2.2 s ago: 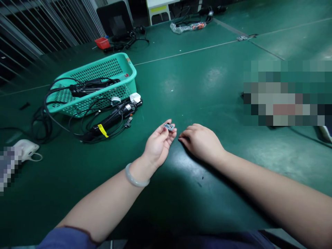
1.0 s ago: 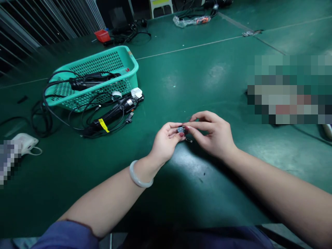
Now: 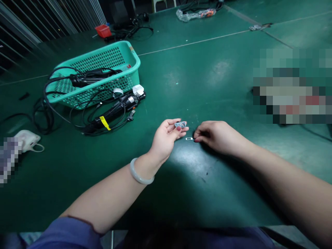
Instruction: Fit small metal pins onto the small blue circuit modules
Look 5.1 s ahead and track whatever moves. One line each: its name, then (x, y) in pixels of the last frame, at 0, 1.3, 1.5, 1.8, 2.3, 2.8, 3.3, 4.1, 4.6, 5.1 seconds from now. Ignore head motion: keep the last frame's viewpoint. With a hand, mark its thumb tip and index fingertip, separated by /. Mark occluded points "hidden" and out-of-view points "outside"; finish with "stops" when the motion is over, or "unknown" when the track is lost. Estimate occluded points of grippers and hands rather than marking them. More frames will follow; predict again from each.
small blue circuit module: (181, 124) (184, 128) (184, 128) (180, 124) (180, 124) (180, 124) (185, 127) (173, 122) (121, 141) (126, 143)
small rectangular metal clip: (189, 139) (189, 139) (189, 139) (187, 139) (188, 137) (189, 134) (191, 126) hidden hidden hidden
left hand: (181, 126)/(180, 122) (189, 129)/(184, 125) (187, 128)/(183, 125) (180, 124)/(178, 121) (180, 125)/(179, 122) (181, 125)/(179, 121) (187, 130)/(182, 124) (172, 123)/(173, 118) (120, 140)/(121, 133) (129, 146)/(130, 141)
right hand: (197, 138)/(196, 140) (192, 127)/(187, 128) (193, 127)/(189, 125) (190, 137)/(188, 139) (199, 131)/(190, 138) (194, 131)/(192, 135) (198, 121)/(194, 126) (196, 120)/(191, 123) (200, 117)/(196, 121) (200, 118)/(196, 121)

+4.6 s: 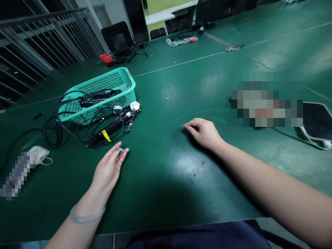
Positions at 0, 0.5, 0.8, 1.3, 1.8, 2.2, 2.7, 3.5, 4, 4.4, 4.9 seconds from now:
small blue circuit module: (121, 151) (125, 152) (123, 148) (168, 128) (165, 134) (171, 137) (173, 137) (168, 134) (163, 131) (171, 134) (171, 135)
left hand: (120, 149)/(121, 144) (127, 154)/(129, 150) (125, 149)/(127, 144) (168, 126)/(173, 123) (164, 132)/(168, 129) (172, 134)/(174, 130) (173, 135)/(172, 133) (167, 132)/(166, 130) (162, 130)/(160, 129) (172, 134)/(170, 130) (174, 136)/(170, 133)
right hand: (186, 126)/(184, 130) (186, 127)/(184, 130) (186, 127)/(184, 131) (186, 129)/(183, 133) (175, 144)/(174, 147) (178, 134)/(178, 133) (175, 136)/(175, 134) (179, 134)/(173, 128) (175, 144)/(174, 147) (179, 133)/(178, 135) (177, 137)/(172, 138)

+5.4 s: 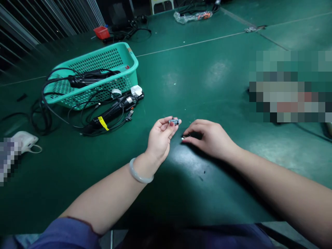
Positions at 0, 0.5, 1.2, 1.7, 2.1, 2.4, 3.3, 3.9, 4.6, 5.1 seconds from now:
small blue circuit module: (175, 122) (180, 124) (176, 121) (176, 122) (176, 123) (176, 122) (186, 131) (188, 133) (176, 124) (176, 122)
left hand: (173, 122)/(171, 120) (182, 126)/(177, 119) (176, 123)/(173, 118) (178, 124)/(174, 118) (178, 123)/(174, 119) (178, 123)/(174, 118) (185, 128)/(188, 124) (187, 131)/(193, 129) (175, 124)/(175, 120) (175, 124)/(175, 120)
right hand: (184, 139)/(184, 136) (190, 126)/(189, 131) (187, 134)/(186, 133) (186, 134)/(186, 137) (184, 138)/(185, 138) (185, 134)/(186, 138) (195, 125)/(195, 131) (196, 130)/(193, 136) (189, 134)/(187, 130) (190, 128)/(185, 131)

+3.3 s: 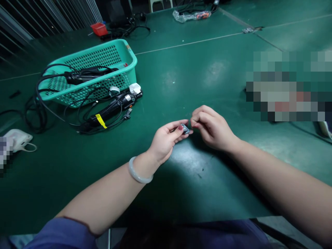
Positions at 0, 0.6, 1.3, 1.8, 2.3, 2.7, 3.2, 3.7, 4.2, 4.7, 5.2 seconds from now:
small blue circuit module: (185, 129) (187, 131) (176, 122) (175, 120) (172, 120) (171, 121) (174, 123) (179, 124) (179, 124) (129, 137) (122, 145)
small rectangular metal clip: hidden hidden (187, 130) (186, 129) (185, 129) (186, 129) (188, 125) (184, 123) hidden hidden hidden
left hand: (184, 126)/(187, 122) (186, 129)/(192, 127) (174, 122)/(174, 118) (174, 122)/(174, 118) (173, 120)/(169, 118) (174, 122)/(169, 118) (177, 123)/(172, 117) (184, 128)/(178, 120) (181, 126)/(178, 118) (129, 138)/(129, 131) (124, 146)/(125, 142)
right hand: (194, 123)/(194, 129) (195, 128)/(192, 134) (188, 132)/(186, 129) (189, 126)/(184, 130) (188, 127)/(184, 129) (193, 125)/(189, 132) (197, 121)/(192, 127) (189, 122)/(185, 126) (191, 119)/(184, 121) (192, 118)/(188, 120) (193, 119)/(188, 118)

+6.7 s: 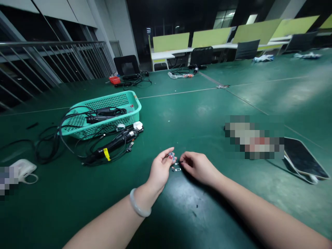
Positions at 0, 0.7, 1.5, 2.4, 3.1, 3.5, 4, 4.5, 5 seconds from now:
small blue circuit module: (172, 156) (174, 158) (176, 157) (177, 158) (175, 156) (165, 152) (171, 156) (172, 157) (175, 157)
left hand: (173, 156)/(172, 149) (181, 161)/(176, 151) (182, 164)/(178, 151) (180, 163)/(179, 151) (179, 161)/(176, 153) (166, 152)/(164, 150) (175, 154)/(171, 151) (179, 160)/(172, 155) (179, 159)/(174, 152)
right hand: (183, 163)/(181, 165) (179, 157)/(176, 158) (181, 157)/(180, 154) (181, 156)/(181, 159) (180, 154)/(180, 158) (178, 163)/(177, 166) (182, 153)/(180, 158) (176, 157)/(176, 159) (180, 153)/(179, 156)

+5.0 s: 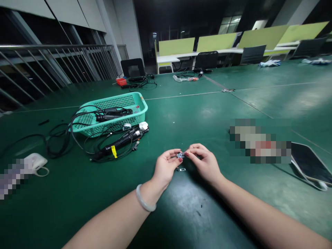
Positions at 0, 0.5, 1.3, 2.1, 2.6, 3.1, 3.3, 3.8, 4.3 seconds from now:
small blue circuit module: (181, 156) (180, 155) (174, 151) (176, 153) (175, 153) (177, 153) (177, 154) (185, 162) (171, 150)
left hand: (185, 158)/(180, 151) (183, 157)/(179, 150) (174, 151)/(174, 147) (176, 153)/(176, 149) (176, 153)/(176, 148) (176, 153)/(176, 149) (176, 153)/(177, 149) (186, 159)/(186, 158) (170, 150)/(169, 149)
right hand: (186, 152)/(185, 155) (188, 151)/(184, 153) (179, 168)/(178, 169) (187, 158)/(184, 163) (184, 165)/(182, 165) (183, 160)/(183, 164) (184, 158)/(183, 162) (188, 158)/(186, 163) (181, 167)/(179, 165)

